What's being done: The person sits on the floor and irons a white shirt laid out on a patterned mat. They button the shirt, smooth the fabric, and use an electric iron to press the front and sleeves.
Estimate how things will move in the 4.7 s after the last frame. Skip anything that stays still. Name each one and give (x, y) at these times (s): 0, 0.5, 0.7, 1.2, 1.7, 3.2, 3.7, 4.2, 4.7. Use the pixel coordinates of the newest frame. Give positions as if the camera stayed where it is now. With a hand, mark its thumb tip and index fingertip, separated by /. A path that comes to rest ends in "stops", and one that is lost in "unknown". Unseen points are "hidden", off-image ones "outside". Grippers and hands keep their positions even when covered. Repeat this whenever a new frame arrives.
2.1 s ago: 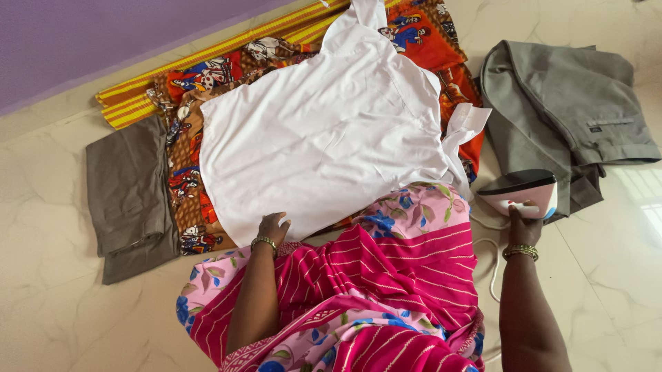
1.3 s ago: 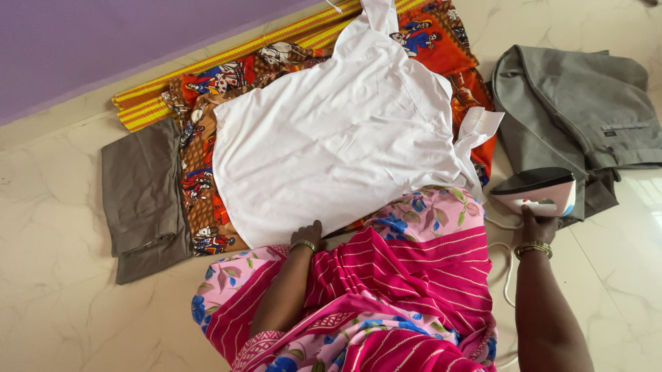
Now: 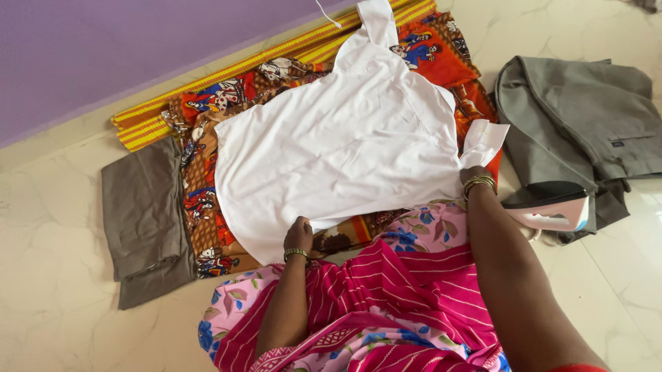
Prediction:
white shirt: (343, 148) (344, 148) (346, 149) (346, 148) (348, 148) (351, 144) (350, 140) (354, 136) (392, 129)
left hand: (307, 222)/(307, 221) (312, 220)/(312, 219) (311, 220)/(311, 219) (302, 215)/(303, 215) (322, 222)/(312, 220) (272, 208)/(269, 202) (266, 194)/(258, 178) (260, 180)/(257, 170) (336, 197)/(338, 196)
right hand: (468, 165)/(477, 159) (480, 140)/(516, 118) (499, 142)/(544, 129) (453, 167)/(470, 169) (451, 164)/(460, 163) (456, 164)/(467, 163) (448, 166)/(457, 162) (448, 162)/(453, 155) (521, 133)/(524, 131)

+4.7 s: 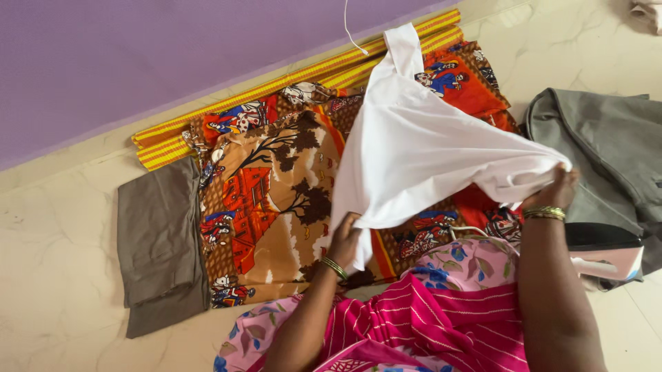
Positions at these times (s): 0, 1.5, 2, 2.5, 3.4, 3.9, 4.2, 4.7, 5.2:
white shirt: (419, 155) (332, 192) (343, 195) (340, 191) (344, 186) stops
left hand: (360, 225)/(362, 224) (352, 278)/(348, 275) (309, 259)/(303, 252) (313, 257)/(303, 246) (359, 266)/(355, 259) (356, 269)/(354, 264) (355, 263)/(353, 260) (363, 266)/(359, 259) (369, 248)/(363, 249)
right hand: (562, 160)/(564, 158) (353, 209)/(346, 197) (429, 212)/(430, 207) (398, 243)/(403, 238) (395, 246)/(396, 238) (407, 248)/(409, 249) (394, 259)/(399, 260) (387, 242)/(384, 236) (377, 249)/(381, 252)

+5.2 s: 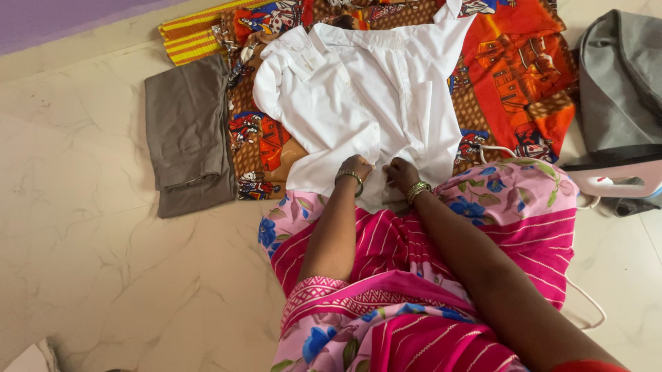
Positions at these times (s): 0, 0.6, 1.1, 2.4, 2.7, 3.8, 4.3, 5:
left hand: (376, 166)/(370, 169) (368, 139)/(364, 144) (386, 148)/(382, 151) (383, 152)/(385, 152) (386, 154)/(389, 158) (384, 156)/(382, 153) (401, 191)/(401, 187) (382, 169)/(379, 166)
right hand: (384, 167)/(387, 171) (405, 130)/(409, 130) (392, 149)/(397, 141) (394, 154)/(395, 149) (390, 158)/(396, 149) (393, 159)/(392, 155) (400, 157)/(400, 158) (392, 167)/(394, 168)

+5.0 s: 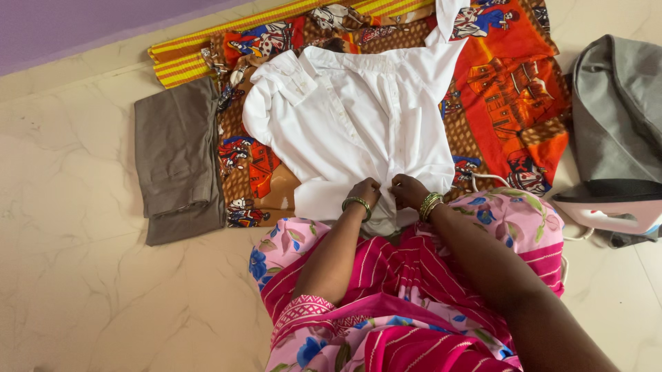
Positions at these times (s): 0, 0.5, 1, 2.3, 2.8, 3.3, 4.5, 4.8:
left hand: (379, 190)/(377, 187) (373, 184)/(366, 184) (378, 184)/(376, 185) (380, 183)/(381, 185) (376, 178)/(379, 180) (380, 180)/(380, 179) (361, 181)/(358, 179) (363, 182)/(359, 181)

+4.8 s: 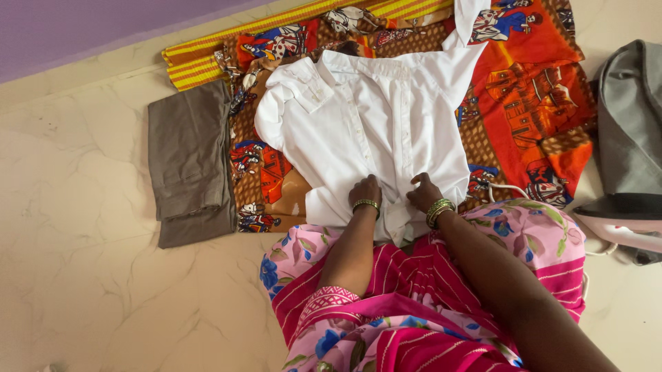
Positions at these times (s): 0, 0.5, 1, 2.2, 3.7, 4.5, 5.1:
white shirt: (372, 130) (376, 132) (376, 133) (372, 132) (363, 134) (359, 134) (358, 129)
left hand: (375, 184)/(372, 183) (381, 180)/(377, 180) (385, 176)/(384, 179) (387, 172)/(387, 173) (365, 175)/(359, 172) (366, 162)/(363, 165) (368, 153)/(367, 157)
right hand: (408, 194)/(414, 185) (400, 185)/(404, 186) (392, 180)/(399, 175) (393, 175)/(397, 171) (384, 180)/(377, 168) (374, 165)/(378, 167) (373, 158)/(381, 153)

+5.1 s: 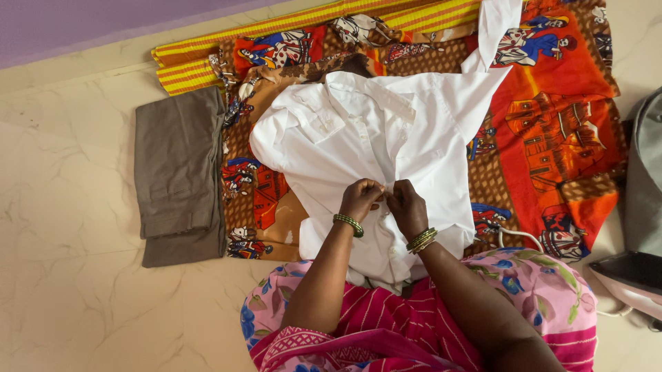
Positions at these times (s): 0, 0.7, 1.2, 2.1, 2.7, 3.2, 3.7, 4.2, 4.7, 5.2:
left hand: (382, 187)/(381, 191) (381, 189)/(382, 190) (379, 185)/(383, 188) (367, 201)/(363, 199) (374, 205)/(368, 201) (376, 193)/(374, 194) (380, 192)/(378, 194) (379, 193)/(377, 194) (379, 195)/(379, 195) (383, 193)/(383, 197)
right hand: (388, 194)/(396, 190) (387, 193)/(391, 192) (388, 192)/(390, 191) (387, 204)/(388, 203) (390, 204)/(397, 193) (384, 196)/(395, 197) (387, 193)/(391, 194) (391, 194)/(387, 190) (388, 198)/(389, 195) (387, 199)/(389, 188)

